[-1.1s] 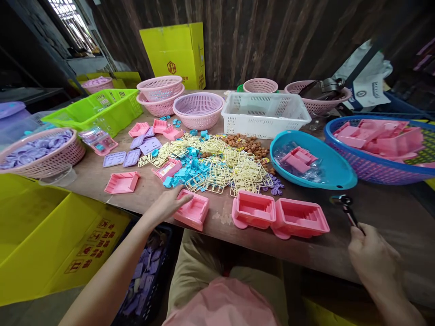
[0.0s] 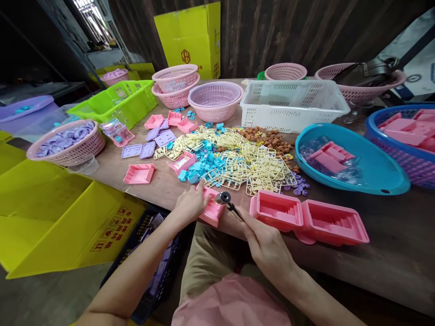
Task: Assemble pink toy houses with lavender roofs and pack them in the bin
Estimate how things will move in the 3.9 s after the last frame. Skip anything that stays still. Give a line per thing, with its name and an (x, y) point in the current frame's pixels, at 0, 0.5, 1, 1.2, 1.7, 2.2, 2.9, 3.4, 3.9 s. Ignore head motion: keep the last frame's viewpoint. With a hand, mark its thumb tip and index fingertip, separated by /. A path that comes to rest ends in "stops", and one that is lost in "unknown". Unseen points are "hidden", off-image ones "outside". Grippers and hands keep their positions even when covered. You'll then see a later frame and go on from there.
pink toy house body: (211, 207) (195, 211) (201, 207) (200, 207) (199, 203) (203, 200) (230, 202) (235, 201) (235, 201)
small black-handled hammer: (238, 215) (242, 212) (216, 208) (215, 199) (294, 215) (387, 235) hidden hidden hidden
pink toy house half shell: (139, 174) (139, 174) (139, 174) (139, 174) (139, 174) (139, 174) (139, 174) (139, 174) (149, 182)
pink toy house half shell: (330, 158) (330, 158) (330, 158) (330, 158) (330, 158) (330, 158) (330, 158) (320, 165) (306, 175)
left hand: (208, 194)/(202, 180) (199, 209)/(219, 188) (203, 216)/(193, 181) (203, 215)/(193, 182) (197, 217)/(180, 183) (191, 194)/(181, 190) (217, 195)/(214, 188) (131, 172)/(120, 171) (137, 170)/(146, 169)
right hand: (243, 223)/(230, 205) (247, 218)/(236, 203) (221, 214)/(211, 200) (218, 209)/(210, 195) unknown

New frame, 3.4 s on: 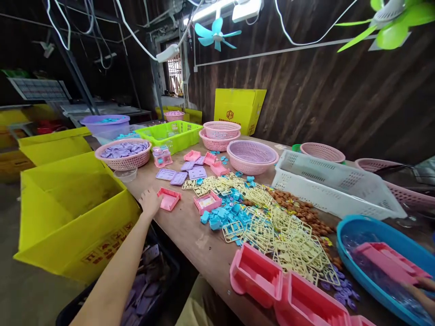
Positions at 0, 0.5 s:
pink toy house half shell: (168, 199) (173, 211)
pink toy house half shell: (375, 275) (358, 283)
left hand: (161, 195)/(152, 190) (169, 196)/(174, 197)

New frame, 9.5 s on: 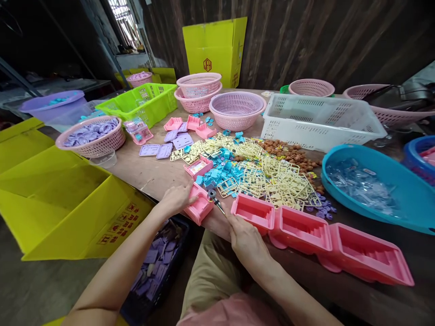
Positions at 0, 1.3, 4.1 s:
small black-handled hammer: (223, 211) (220, 218) (392, 254)
pink toy house half shell: (199, 208) (184, 203) (177, 205)
pink toy house half shell: (198, 199) (187, 194) (180, 198)
left hand: (199, 196)/(193, 184) (190, 207)/(181, 176) (193, 192)/(187, 199)
right hand: (236, 227)/(222, 203) (228, 230)/(217, 209) (391, 266)/(384, 256)

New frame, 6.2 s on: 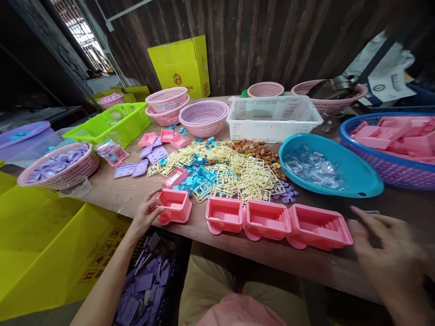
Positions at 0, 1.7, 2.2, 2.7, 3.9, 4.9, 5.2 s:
small black-handled hammer: (374, 231) (414, 268) (414, 268) hidden hidden hidden hidden
pink toy house half shell: (173, 211) (183, 219) stops
pink toy house half shell: (175, 200) (182, 206) stops

